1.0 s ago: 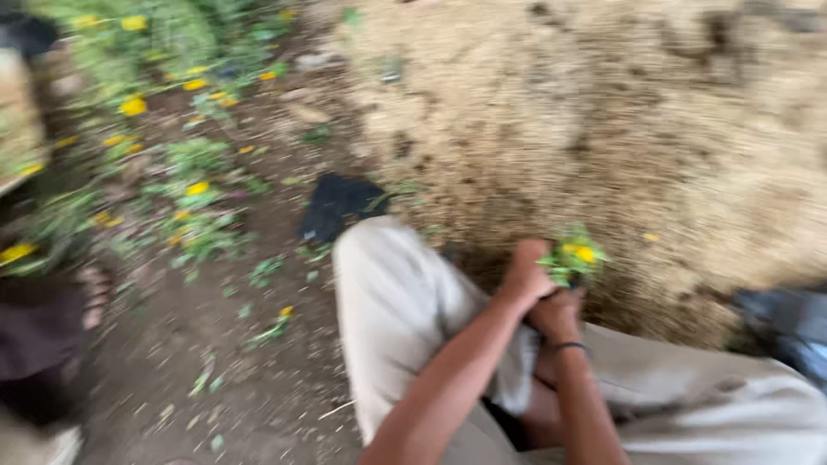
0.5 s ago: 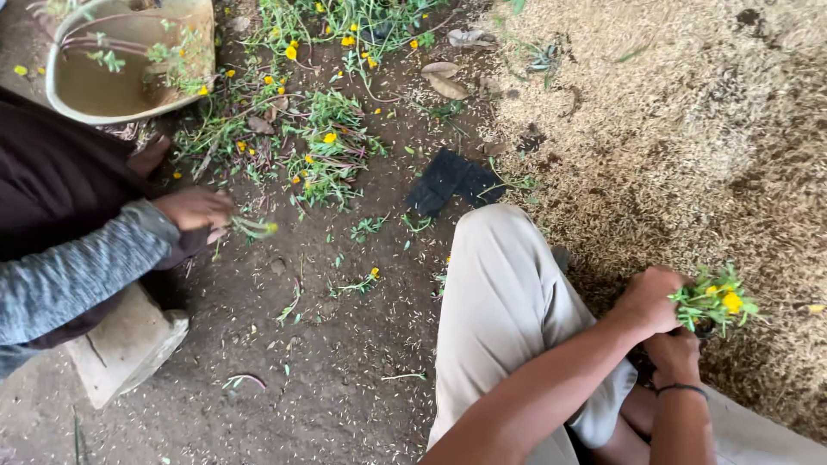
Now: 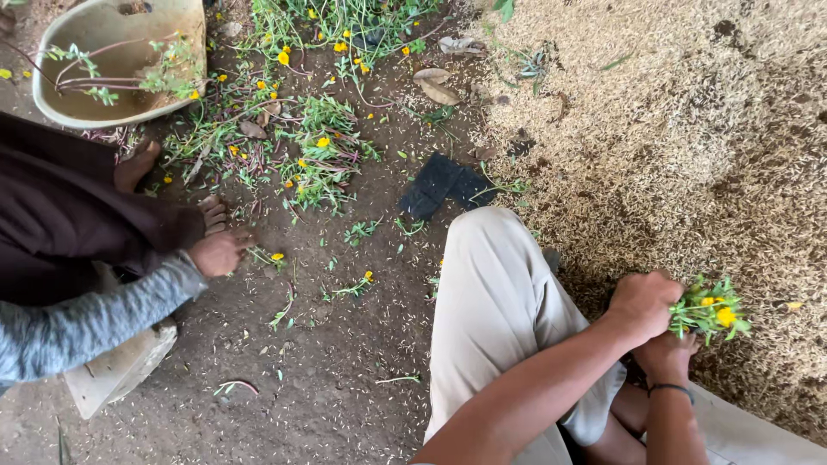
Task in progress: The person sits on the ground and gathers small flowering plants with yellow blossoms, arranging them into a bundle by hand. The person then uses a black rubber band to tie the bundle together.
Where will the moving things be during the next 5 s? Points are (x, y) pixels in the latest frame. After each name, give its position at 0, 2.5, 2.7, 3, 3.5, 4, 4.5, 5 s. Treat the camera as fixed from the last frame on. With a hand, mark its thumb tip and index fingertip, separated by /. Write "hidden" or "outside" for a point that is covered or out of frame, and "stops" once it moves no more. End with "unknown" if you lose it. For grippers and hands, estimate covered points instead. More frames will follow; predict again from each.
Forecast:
bunch of yellow-flowered plants: (708, 311) hidden hidden (740, 264) (725, 269) (711, 268) (694, 271) (724, 274)

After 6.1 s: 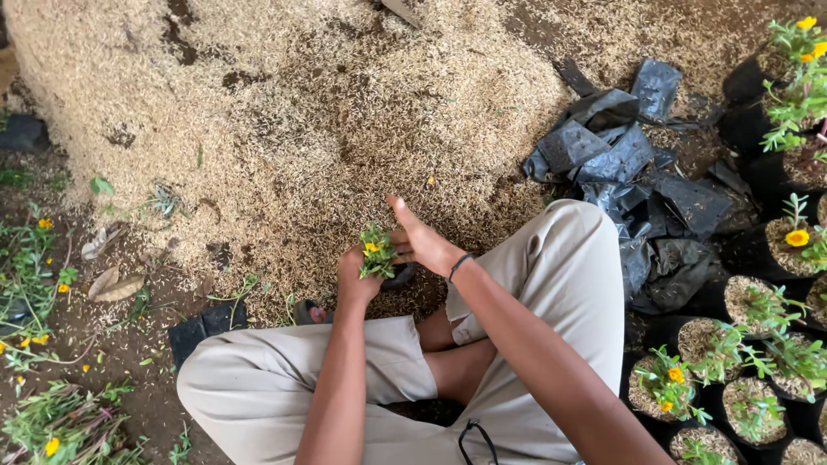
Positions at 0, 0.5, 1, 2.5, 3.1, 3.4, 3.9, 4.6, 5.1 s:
bunch of yellow-flowered plants: (376, 252) (377, 250) (376, 253) (397, 246) (398, 256) (400, 254) (404, 257) (427, 255) (431, 260)
small black plastic planter bag: (397, 273) (397, 273) (394, 274) (407, 267) (421, 258) (420, 258) stops
left hand: (383, 261)/(378, 252) (384, 261)/(377, 250) (385, 262)/(375, 250) (393, 257)/(390, 244) (398, 264)/(390, 250) (401, 269)/(391, 249) (398, 264)/(391, 248) (400, 270)/(401, 250) (404, 274)/(403, 260)
right hand: (401, 203)/(389, 201) (394, 223)/(407, 201) (411, 275)/(398, 250) (401, 273)/(399, 259) (418, 251)/(421, 245) (424, 248)/(432, 245) (430, 257)/(430, 247) (416, 194)/(400, 175) (378, 246)/(368, 236)

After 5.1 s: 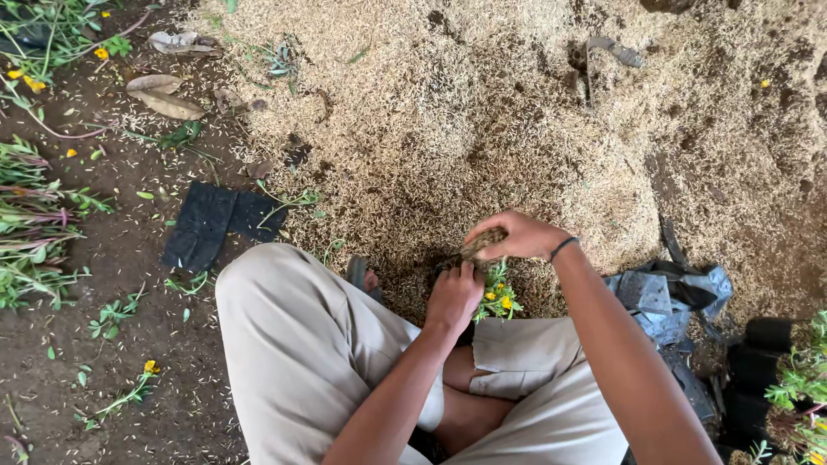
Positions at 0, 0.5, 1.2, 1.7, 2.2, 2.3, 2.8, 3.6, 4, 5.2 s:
bunch of yellow-flowered plants: (498, 294) (498, 289) (484, 256) (484, 259) (485, 250) (485, 253) (486, 249) (481, 250) (482, 257) (475, 246)
left hand: (463, 291)/(470, 278) (465, 288)/(474, 272) (461, 264)/(473, 246) (465, 265)/(470, 253) (458, 264)/(460, 251) (462, 266)/(463, 250) (456, 262)/(461, 251) (456, 264)/(459, 251) (452, 267)/(470, 247) (463, 267)/(473, 236)
right hand: (479, 260)/(466, 242) (494, 264)/(482, 253) (494, 277)/(485, 273) (522, 265)/(497, 226) (505, 263)/(511, 249) (513, 268)/(513, 262) (503, 285)/(486, 279) (496, 283)/(485, 275) (515, 247)/(518, 212) (523, 242)/(534, 219)

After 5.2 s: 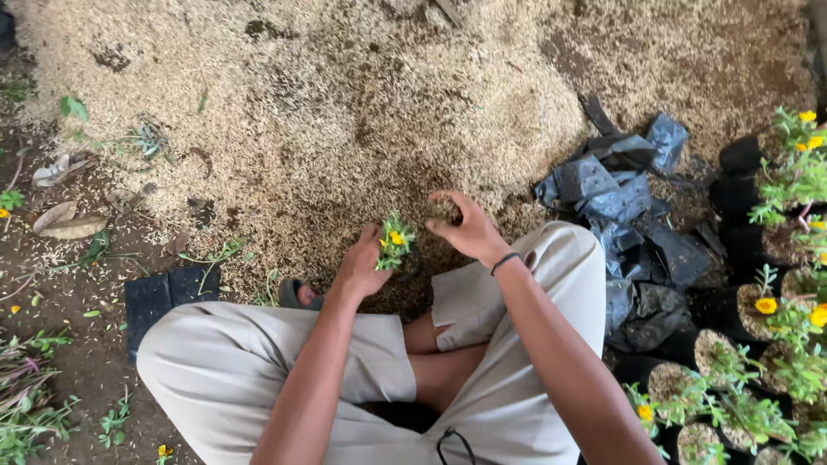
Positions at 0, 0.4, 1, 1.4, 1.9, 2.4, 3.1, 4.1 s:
bunch of yellow-flowered plants: (394, 242) (386, 235) (400, 235) (409, 244) (407, 254) (409, 256) (401, 253) (410, 244)
small black plastic planter bag: (404, 262) (404, 262) (404, 262) (427, 259) hidden hidden (405, 270) (408, 270)
left hand: (390, 267)/(388, 234) (389, 254)/(392, 233) (395, 259)/(396, 238) (396, 277)/(395, 241) (398, 276)/(391, 247) (391, 279)/(391, 251) (369, 282)/(373, 249) (377, 257)/(381, 246)
right hand: (427, 224)/(430, 197) (415, 240)/(410, 228) (408, 280)/(416, 262) (418, 261)/(424, 240) (417, 288)/(415, 262) (425, 280)/(421, 254) (406, 285)/(419, 274) (422, 263)/(428, 262)

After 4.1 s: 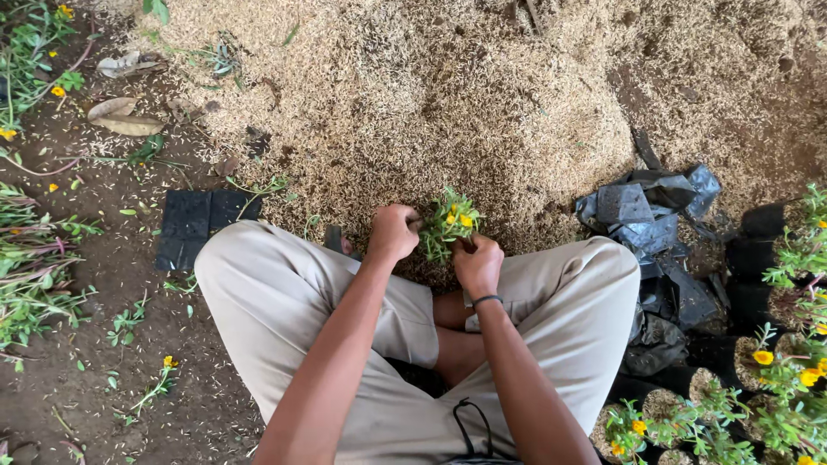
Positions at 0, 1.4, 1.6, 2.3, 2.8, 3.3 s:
bunch of yellow-flowered plants: (451, 221) (452, 247) (451, 243) (454, 235) (454, 230) (460, 235)
small black plastic planter bag: (438, 247) (441, 268) (441, 266) (440, 252) (436, 247) (437, 244)
left hand: (416, 227)/(421, 217) (419, 248)/(418, 251) (422, 247)/(421, 249) (427, 231)/(417, 225) (418, 234)/(412, 245) (422, 246)/(421, 254)
right hand: (459, 242)/(464, 242) (446, 279)/(455, 246) (448, 277)/(456, 250) (462, 244)/(475, 230) (439, 265)/(467, 242) (440, 256)/(463, 244)

